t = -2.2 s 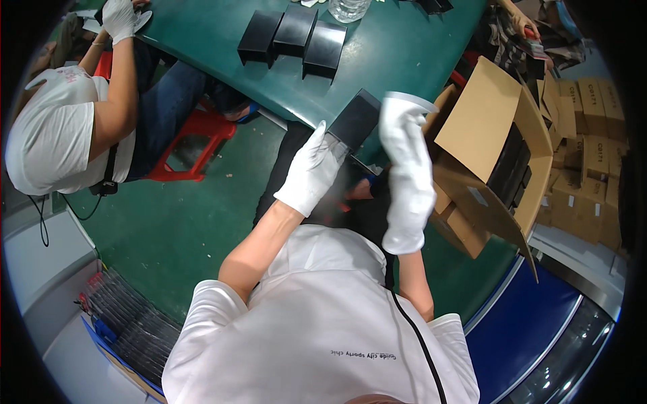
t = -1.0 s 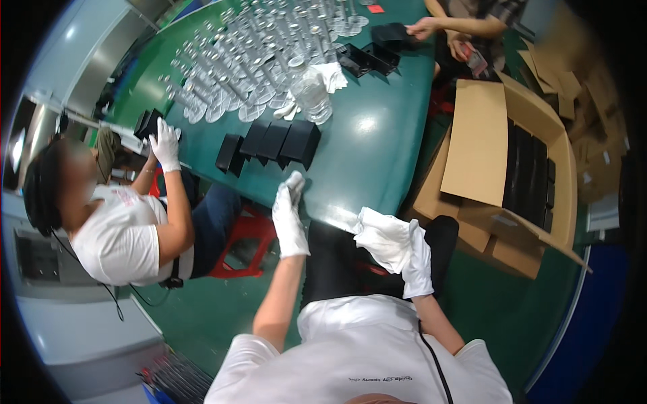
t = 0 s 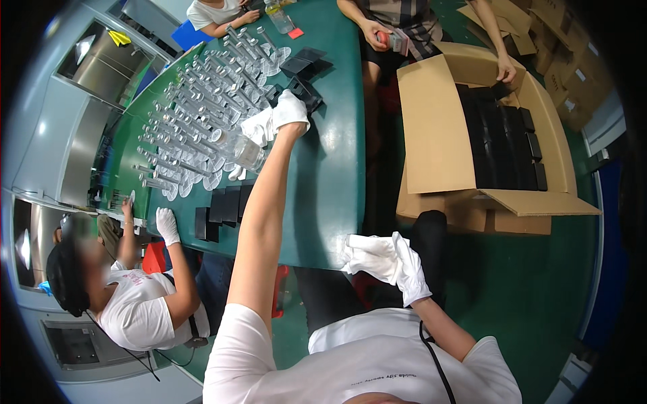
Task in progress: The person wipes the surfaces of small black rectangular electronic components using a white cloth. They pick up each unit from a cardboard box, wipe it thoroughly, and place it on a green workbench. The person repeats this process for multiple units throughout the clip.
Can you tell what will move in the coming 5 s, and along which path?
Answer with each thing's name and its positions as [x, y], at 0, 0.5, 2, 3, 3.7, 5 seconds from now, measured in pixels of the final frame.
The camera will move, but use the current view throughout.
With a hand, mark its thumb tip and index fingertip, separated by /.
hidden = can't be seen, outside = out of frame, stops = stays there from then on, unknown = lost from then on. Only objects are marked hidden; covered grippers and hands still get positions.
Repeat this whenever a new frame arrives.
white wiping cloth: [370, 256] [373, 255] [333, 223] [377, 255] [365, 209] [372, 241]
black rectangular plastic housing: [306, 96] [326, 135] [323, 179] [330, 198] [348, 236] [319, 226]
black rectangular plastic housing: [290, 124] [301, 131] [298, 195] stops
left hand: [297, 100]/[290, 97] [299, 154]/[303, 146] [299, 204]/[325, 191] [315, 215]/[332, 208] [347, 261]/[347, 253] [310, 243]/[298, 226]
right hand: [397, 238]/[383, 242] [399, 238]/[389, 241] [333, 247]/[321, 227] [401, 246]/[390, 238] [374, 231]/[369, 209] [397, 225]/[382, 213]

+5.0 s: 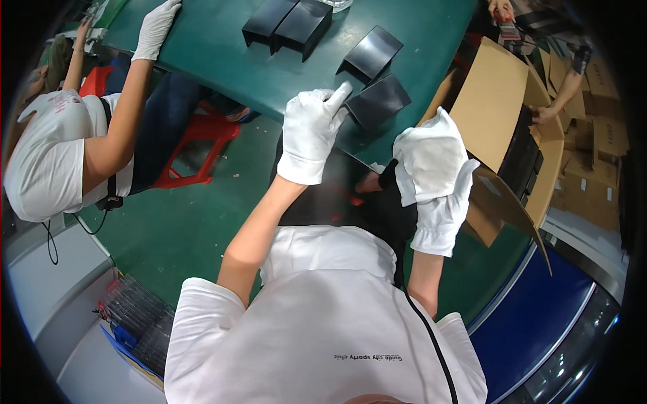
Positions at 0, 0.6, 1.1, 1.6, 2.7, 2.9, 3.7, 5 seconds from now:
white wiping cloth: [429, 157] [375, 94] [423, 158] [414, 154] [443, 23] [368, 32] [444, 56] [404, 130]
black rectangular plastic housing: [377, 103] [368, 134] [380, 116] [316, 73] [271, 30] [271, 30] hidden hidden
left hand: [343, 114]/[349, 87] [359, 107]/[358, 99] [367, 97]/[357, 97] [284, 94]/[281, 93] [337, 90]/[350, 83] [323, 61]/[357, 64] [371, 96]/[387, 95] [358, 163]/[367, 158]
right hand: [476, 164]/[452, 139] [390, 131]/[387, 99] [466, 150]/[446, 142] [459, 153]/[438, 140] [426, 55]/[435, 29] [345, 56]/[349, 32] [412, 91]/[436, 57] [374, 153]/[383, 123]

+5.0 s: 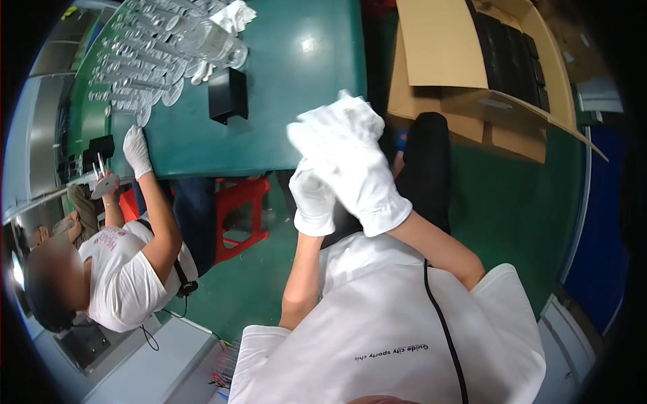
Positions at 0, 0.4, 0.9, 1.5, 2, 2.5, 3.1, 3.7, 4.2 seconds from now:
white wiping cloth: [332, 126] [336, 164] [267, 94] [358, 158] [357, 142] [356, 155] [370, 150] [377, 129] [292, 23]
black rectangular plastic housing: hidden [296, 122] [270, 115] [244, 109] [273, 91] [228, 105] stops
black rectangular plastic housing: hidden hidden hidden hidden outside outside outside [294, 53] [296, 71]
left hand: [330, 171]/[331, 164] [301, 137]/[297, 128] [308, 135]/[260, 114] [241, 126]/[251, 109] [307, 105]/[311, 87] [259, 83]/[258, 76] outside [276, 81]/[289, 58] [271, 91]/[298, 79]
right hand: [320, 162]/[307, 135] [361, 177]/[352, 158] [292, 137]/[289, 122] [396, 138]/[376, 143] [386, 107]/[359, 117] [374, 126]/[357, 126] [391, 129]/[377, 128] [398, 111]/[378, 106] [284, 44]/[278, 25]

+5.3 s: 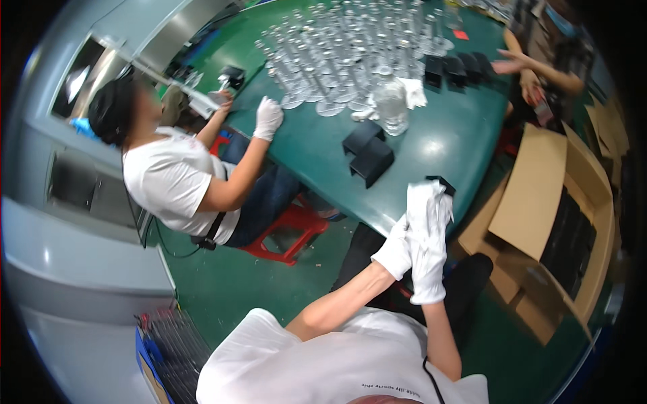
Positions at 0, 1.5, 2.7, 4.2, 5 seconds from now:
white wiping cloth: [427, 210] [449, 207] [418, 203] [441, 261] [450, 260]
black rectangular plastic housing: [441, 187] [420, 243] [404, 215] [379, 174] [379, 174]
black rectangular plastic housing: [433, 73] hidden hidden [429, 69] [429, 160]
left hand: [418, 207]/[431, 204] [413, 263]/[414, 261] [414, 235]/[417, 226] [432, 79]/[427, 78] [421, 191]/[423, 186]
right hand: [415, 232]/[422, 207] [433, 238]/[442, 211] [409, 241]/[409, 218] [462, 260]/[443, 242] [459, 266]/[454, 250]

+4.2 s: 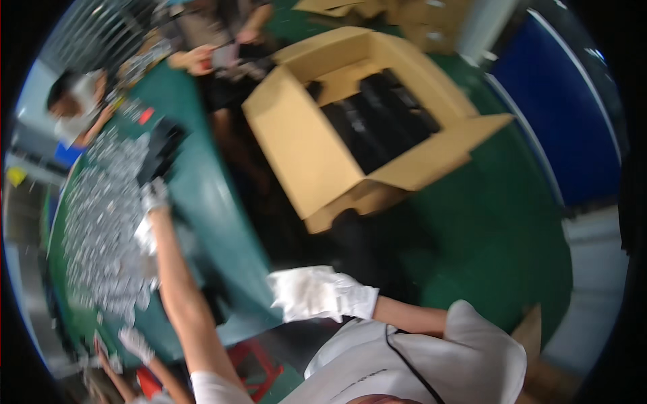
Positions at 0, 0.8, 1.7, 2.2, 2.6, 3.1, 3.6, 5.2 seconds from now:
white wiping cloth: [303, 293] [305, 288] [262, 318] [206, 241] [281, 314] [258, 293] [243, 303] [279, 299]
black rectangular plastic housing: [150, 172] [205, 263] [235, 278] [229, 281] [231, 285] [253, 307] hidden [227, 311]
left hand: [156, 180]/[155, 182] [227, 287]/[224, 281] [268, 306]/[252, 299] [227, 310]/[233, 293] [222, 302]/[237, 293] [272, 314]/[269, 309] [269, 318]/[267, 315] [221, 321]/[209, 316]
right hand: [313, 272]/[288, 281] [313, 284]/[298, 278] [278, 324]/[265, 317] [231, 259]/[217, 243] [297, 320]/[281, 312] [266, 280]/[239, 283] [259, 337]/[240, 320] [301, 295]/[283, 285]

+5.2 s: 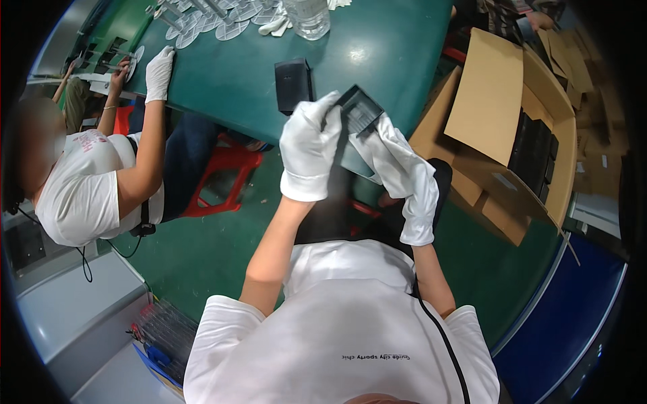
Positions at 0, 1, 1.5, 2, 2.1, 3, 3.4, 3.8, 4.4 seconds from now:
white wiping cloth: [386, 157] [375, 134] [432, 194] [381, 196] [374, 189] [374, 184] [375, 182] [372, 180] [357, 179]
black rectangular plastic housing: [293, 86] [293, 86] [293, 86] [293, 86] [293, 86] [293, 86] [293, 86] [282, 54] [261, 49]
black rectangular plastic housing: [359, 111] [358, 152] [365, 138] [346, 131] [347, 128] [273, 59] [274, 63] [249, 55] [232, 40]
left hand: [335, 111]/[337, 94] [354, 120]/[355, 119] [354, 123]/[351, 117] [324, 135]/[319, 132] [322, 148]/[317, 147] [264, 73]/[276, 84] [294, 100]/[288, 86] [266, 76]/[261, 72] [338, 70]/[340, 69]
right hand: [408, 176]/[405, 153] [383, 149]/[376, 141] [469, 157]/[442, 169] [418, 155]/[384, 167] [408, 153]/[380, 162] [407, 152]/[383, 160] [408, 152]/[383, 157] [404, 153]/[384, 156] [390, 156]/[371, 158]

